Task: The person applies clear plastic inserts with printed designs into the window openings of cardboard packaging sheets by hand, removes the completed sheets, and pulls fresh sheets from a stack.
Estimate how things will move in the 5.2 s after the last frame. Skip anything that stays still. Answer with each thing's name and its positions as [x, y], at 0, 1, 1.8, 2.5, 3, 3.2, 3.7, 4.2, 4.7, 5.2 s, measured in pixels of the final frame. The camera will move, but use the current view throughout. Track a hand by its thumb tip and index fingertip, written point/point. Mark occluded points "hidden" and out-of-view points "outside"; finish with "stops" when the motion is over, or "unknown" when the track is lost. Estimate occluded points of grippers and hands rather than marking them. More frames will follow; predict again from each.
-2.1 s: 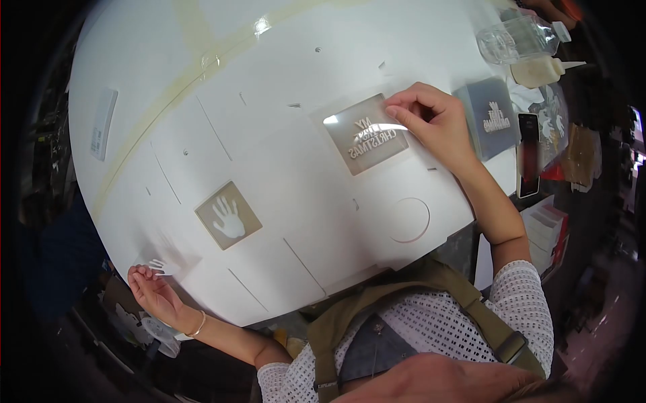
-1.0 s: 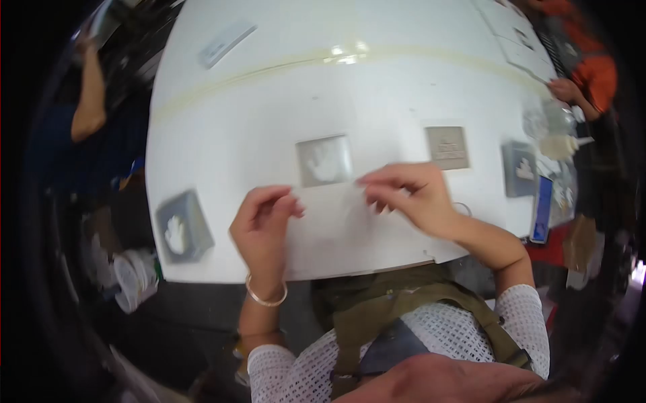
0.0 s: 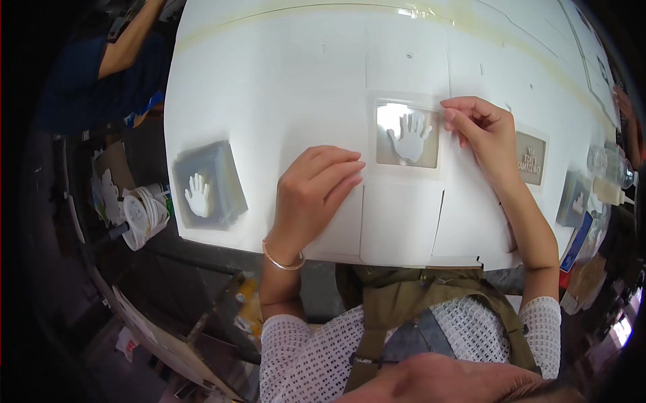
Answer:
white die-cut cardboard sheet: hidden hidden hidden outside outside outside [510, 25] [495, 159] [452, 166] [455, 165]
left hand: [356, 178]/[357, 166] [371, 196]/[374, 175] [349, 22]/[358, 15] [302, 9]/[308, 9] outside outside [138, 15]/outside [262, 146]/[271, 130] [282, 154]/[274, 137] [288, 147]/[270, 124]
right hand: [451, 111]/[444, 105] [458, 123]/[457, 100] [575, 166]/[576, 159] [571, 176]/[570, 169] [567, 172]/[566, 166] [565, 169]/[565, 163] [600, 170]/[577, 154] [575, 240]/[585, 197] [534, 233]/[552, 198] [541, 225]/[551, 203]

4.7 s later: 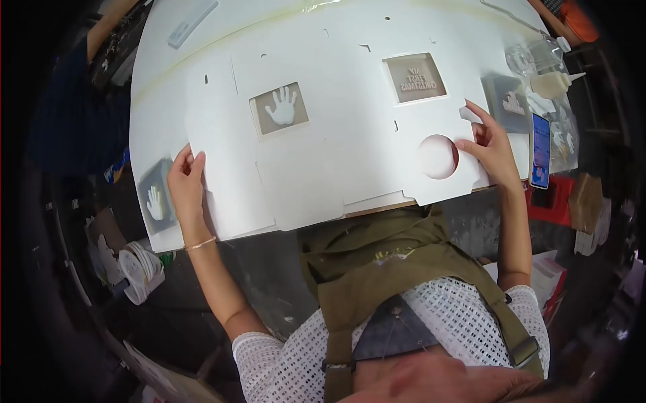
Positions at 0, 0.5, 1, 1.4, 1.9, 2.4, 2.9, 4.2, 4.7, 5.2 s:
clear insert with Christmas lettering: hidden hidden [509, 105] [513, 107] [519, 89] [426, 86] [421, 89] [416, 79] stops
clear insert with white handprint: [155, 200] [155, 200] [155, 200] [155, 200] [157, 201] [157, 198] [159, 199] [128, 189] [254, 111] [255, 117]
clear insert with white handprint: hidden hidden hidden hidden hidden hidden hidden [128, 190] [253, 111] [254, 118]
left hand: [202, 154]/[198, 146] [204, 147]/[191, 136] [199, 147]/[189, 134] [134, 194]/[125, 191] [140, 196]/[137, 198] [141, 193]/[134, 196] [141, 196]/[134, 198] [103, 203]/[102, 203] [215, 117]/[215, 115] [213, 116]/[230, 107]
right hand: [459, 146]/[464, 105] [466, 136]/[464, 109] [526, 94]/[532, 85] [523, 93]/[530, 92] [550, 81]/[549, 77] [445, 57]/[443, 56] [440, 56]/[438, 54] [435, 62]/[430, 55] [315, 86]/[320, 86] [290, 68]/[285, 61]

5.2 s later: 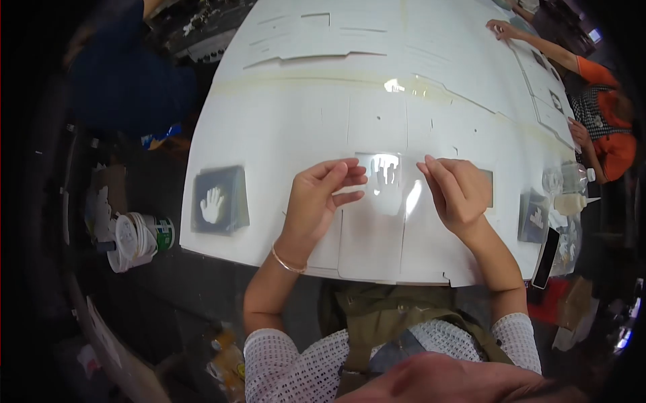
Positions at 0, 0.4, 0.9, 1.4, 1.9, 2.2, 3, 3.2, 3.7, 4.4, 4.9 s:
clear insert with white handprint: [386, 187] [396, 167] [376, 175] stops
clear insert with white handprint: [384, 187] [306, 164] [290, 168] [289, 174] [292, 162] [389, 185] [500, 172] [528, 177] [590, 213] [494, 316] [503, 285]
white die-cut cardboard sheet: [343, 30] [343, 30] [343, 30] [343, 30] [343, 30] [343, 30] [357, 20] outside [457, 139] [423, 208] [422, 200]
left hand: [342, 165]/[355, 162] [256, 156]/[266, 147] [235, 163]/[246, 152] [240, 164]/[248, 152] [250, 156]/[258, 146] [343, 161]/[351, 159] [300, 35]/[306, 31] outside [273, 55]/[313, 36] [280, 169]/[284, 169] [284, 165]/[279, 147]
right hand: [429, 164]/[434, 161] [437, 144]/[434, 142] [406, 153]/[404, 153] [404, 154]/[403, 155] [408, 156]/[408, 144] [426, 189]/[418, 172] [519, 177]/[516, 173] [535, 178]/[532, 174] [577, 211]/[579, 206] [512, 298]/[507, 302] [516, 269]/[514, 271]

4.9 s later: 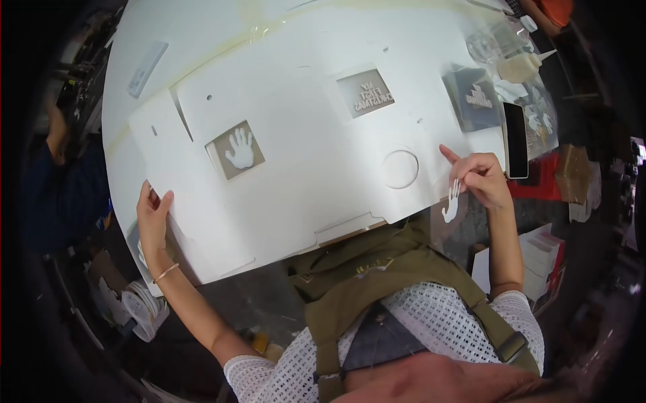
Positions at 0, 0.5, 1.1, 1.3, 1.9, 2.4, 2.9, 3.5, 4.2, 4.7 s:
clear insert with white handprint: [451, 205] [440, 209] [432, 130] [369, 108] [234, 152] [236, 152] stops
left hand: [168, 192]/[160, 178] [173, 187]/[163, 173] [175, 189]/[164, 168] [169, 191]/[154, 168] [200, 217]/[195, 199] [223, 218]/[215, 196] [226, 213]/[218, 194] [170, 217]/[153, 197] [85, 305]/[112, 167] [72, 317]/[63, 249]
right hand: [465, 176]/[464, 178] [455, 180]/[458, 181] [456, 116]/[451, 112] [399, 88]/[392, 81] [251, 125]/[250, 128] [254, 127]/[251, 128] [260, 131]/[255, 127] [418, 62]/[414, 54] [492, 83]/[498, 90] [524, 84]/[521, 80]

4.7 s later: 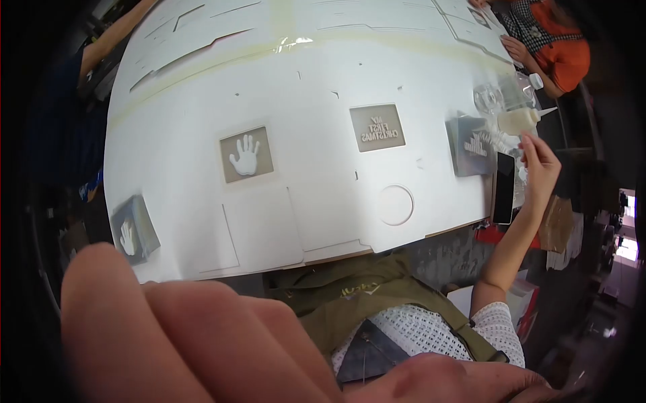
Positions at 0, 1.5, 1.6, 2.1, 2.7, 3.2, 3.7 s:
clear insert with Christmas lettering: [480, 144] [382, 131] stops
left hand: [49, 282]/[57, 206] [115, 269]/[120, 156] [116, 250]/[128, 151] [113, 217]/[135, 139] [170, 183]/[156, 163] [190, 195]/[170, 168] [143, 114]/[152, 105]
right hand: [521, 137]/[519, 134] [405, 110]/[402, 105] [406, 110]/[402, 106] [405, 110]/[402, 105] [425, 110]/[424, 106] [413, 114]/[416, 111] [455, 111]/[449, 100]

